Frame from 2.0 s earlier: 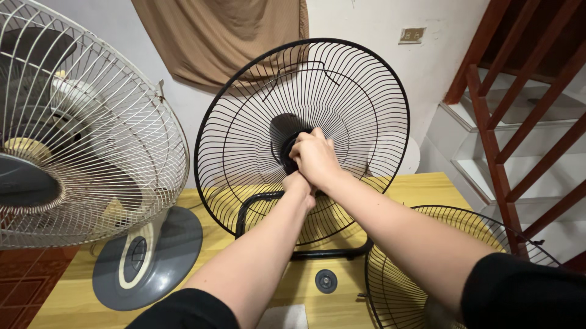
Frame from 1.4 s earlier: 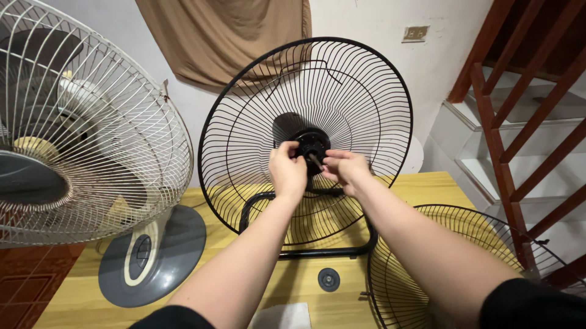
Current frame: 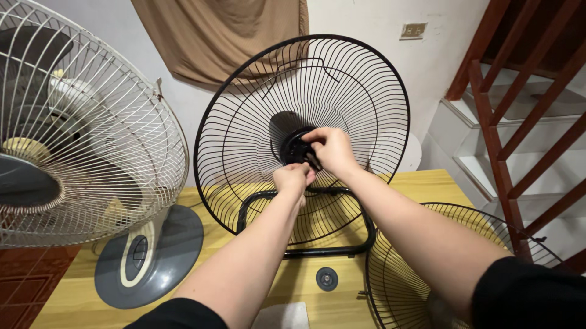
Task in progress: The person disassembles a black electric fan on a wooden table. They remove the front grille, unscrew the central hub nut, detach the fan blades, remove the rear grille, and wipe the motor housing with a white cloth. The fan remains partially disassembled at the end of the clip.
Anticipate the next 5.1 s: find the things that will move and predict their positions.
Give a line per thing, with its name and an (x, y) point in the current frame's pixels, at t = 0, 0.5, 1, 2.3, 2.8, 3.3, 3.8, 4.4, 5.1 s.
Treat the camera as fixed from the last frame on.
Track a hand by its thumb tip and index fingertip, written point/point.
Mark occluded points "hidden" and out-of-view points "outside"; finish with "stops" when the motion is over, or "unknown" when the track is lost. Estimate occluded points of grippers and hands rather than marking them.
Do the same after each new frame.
black plastic ring nut: (307, 155) (304, 157) (311, 162) (308, 162) (314, 160) (347, 174) (406, 196) (415, 259) (307, 265)
left hand: (308, 161)/(309, 165) (313, 173)/(315, 172) (285, 112)/(297, 86) (243, 81)/(251, 56) (253, 83)/(246, 47) (321, 174)/(328, 179) (374, 188)/(379, 192) (393, 252)/(397, 253) (294, 265)/(295, 264)
right hand: (315, 145)/(306, 139) (304, 149)/(302, 144) (317, 141)/(308, 159) (301, 174)/(316, 152) (312, 168)/(326, 150) (351, 179)/(354, 156) (407, 214)/(402, 182) (414, 277)/(412, 248) (312, 275)/(310, 256)

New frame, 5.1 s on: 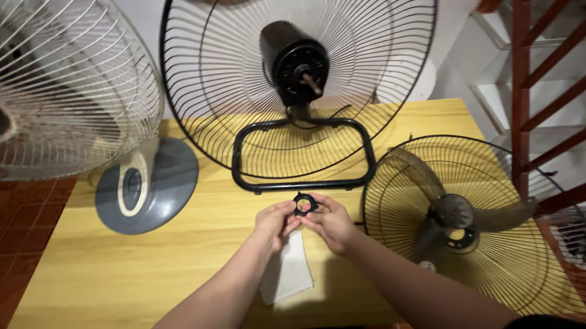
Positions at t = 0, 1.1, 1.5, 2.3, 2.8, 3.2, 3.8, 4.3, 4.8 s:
black plastic ring nut: (304, 205) (293, 208) (293, 210) (289, 225) stops
left hand: (292, 205)/(293, 203) (285, 209)/(285, 211) (287, 212)/(284, 214) (296, 151)/(294, 147) (262, 54)/(260, 47) outside (299, 65)/(275, 48) (312, 83)/(302, 72) (309, 79)/(302, 72)
right hand: (310, 215)/(309, 197) (300, 220)/(302, 205) (302, 224)/(305, 205) (306, 171)/(302, 152) (333, 82)/(330, 92) (315, 80)/(313, 92) outside outside outside

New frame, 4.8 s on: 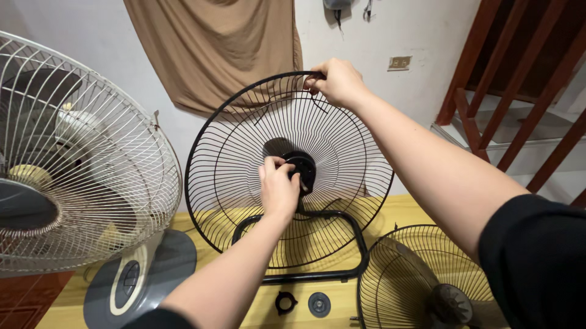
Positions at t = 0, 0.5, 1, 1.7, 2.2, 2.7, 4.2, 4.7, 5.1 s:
black wire rear fan grille: (296, 172) (290, 174) (289, 176) (294, 178) (301, 184) (303, 218) (245, 328) (234, 322) (238, 325)
left hand: (299, 173)/(293, 168) (218, 181)/(173, 166) (190, 186)/(191, 183) (190, 182)/(191, 180) (189, 183)/(192, 178) (182, 212)/(184, 209) (132, 311)/(140, 318) (123, 317)/(131, 326) (130, 318)/outside
right hand: (308, 81)/(307, 79) (308, 83)/(308, 80) (312, 88)/(313, 80) (399, 183)/(391, 177) (415, 184)/(406, 178) (428, 208)/(417, 203) (354, 315)/(343, 308) outside outside

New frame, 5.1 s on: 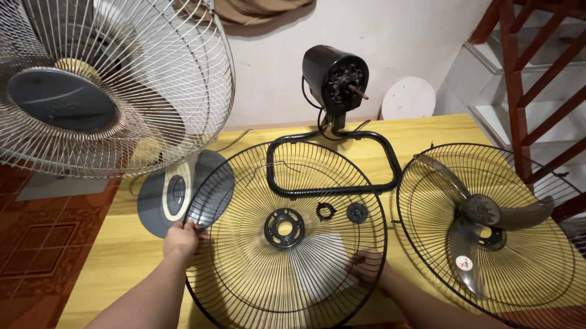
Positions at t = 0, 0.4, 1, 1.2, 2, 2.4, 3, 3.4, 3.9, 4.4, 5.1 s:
white cloth: (324, 265) (366, 255) (391, 245) (390, 232) (374, 182) (369, 130) (343, 83) (362, 93) (352, 81) (360, 100) (338, 45)
left hand: (190, 220)/(197, 229) (194, 223)/(200, 232) (195, 226)/(202, 236) (199, 228)/(206, 236) (266, 182)/(260, 180) (349, 134)/(335, 126) (335, 89)/(327, 95) (355, 77)/(351, 68) (339, 90)/(334, 90) (360, 78)/(357, 75) (329, 63)/(320, 56)
right hand: (353, 262)/(351, 255) (388, 244)/(390, 234) (404, 222)/(394, 219) (399, 206)/(389, 204) (403, 172)/(388, 165) (399, 118)/(386, 111) (345, 90)/(355, 72) (364, 82)/(351, 80) (350, 77)/(362, 68) (360, 89)/(350, 92) (340, 44)/(338, 30)

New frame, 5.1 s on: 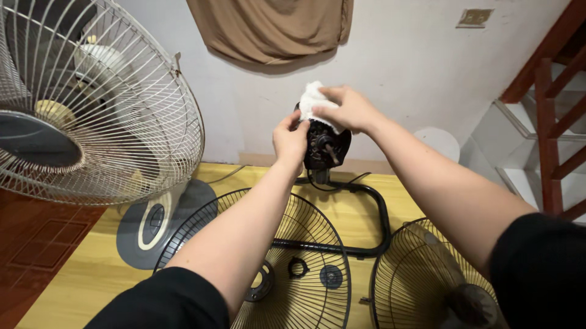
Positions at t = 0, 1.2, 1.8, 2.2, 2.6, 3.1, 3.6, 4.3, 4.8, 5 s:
white cloth: (317, 104) (332, 106) (347, 117) (329, 107) (317, 108) (322, 105) (325, 110) (289, 134) (329, 107) (351, 118)
left hand: (308, 121)/(301, 111) (315, 125)/(311, 117) (314, 125)/(309, 118) (316, 127)/(312, 119) (298, 116)/(297, 117) (314, 95)/(317, 90) (310, 104)/(309, 95) (290, 150)/(287, 152) (315, 105)/(317, 99) (339, 106)/(342, 100)
right hand: (317, 105)/(320, 88) (335, 104)/(329, 103) (342, 116)/(336, 115) (333, 107)/(329, 105) (320, 106)/(317, 103) (315, 107)/(311, 105) (317, 109)/(310, 98) (292, 152)/(289, 146) (331, 111)/(325, 103) (346, 115)/(345, 112)

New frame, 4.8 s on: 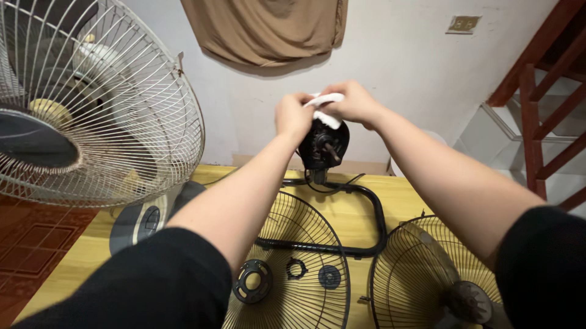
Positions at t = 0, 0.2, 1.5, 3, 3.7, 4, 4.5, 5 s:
white cloth: (325, 108) (346, 119) (346, 119) (326, 129) (300, 147) (331, 129) (344, 149) (311, 137)
left hand: (311, 105)/(313, 100) (334, 107)/(337, 101) (311, 128)/(309, 112) (312, 144)/(316, 127) (308, 161)/(303, 152) (317, 141)/(322, 129) (329, 143)/(340, 138) (316, 158)/(314, 152)
right hand: (327, 112)/(321, 104) (342, 116)/(340, 112) (348, 124)/(345, 121) (331, 149)/(325, 139) (317, 160)/(300, 152) (342, 144)/(336, 128) (340, 166)/(345, 145) (327, 164)/(316, 151)

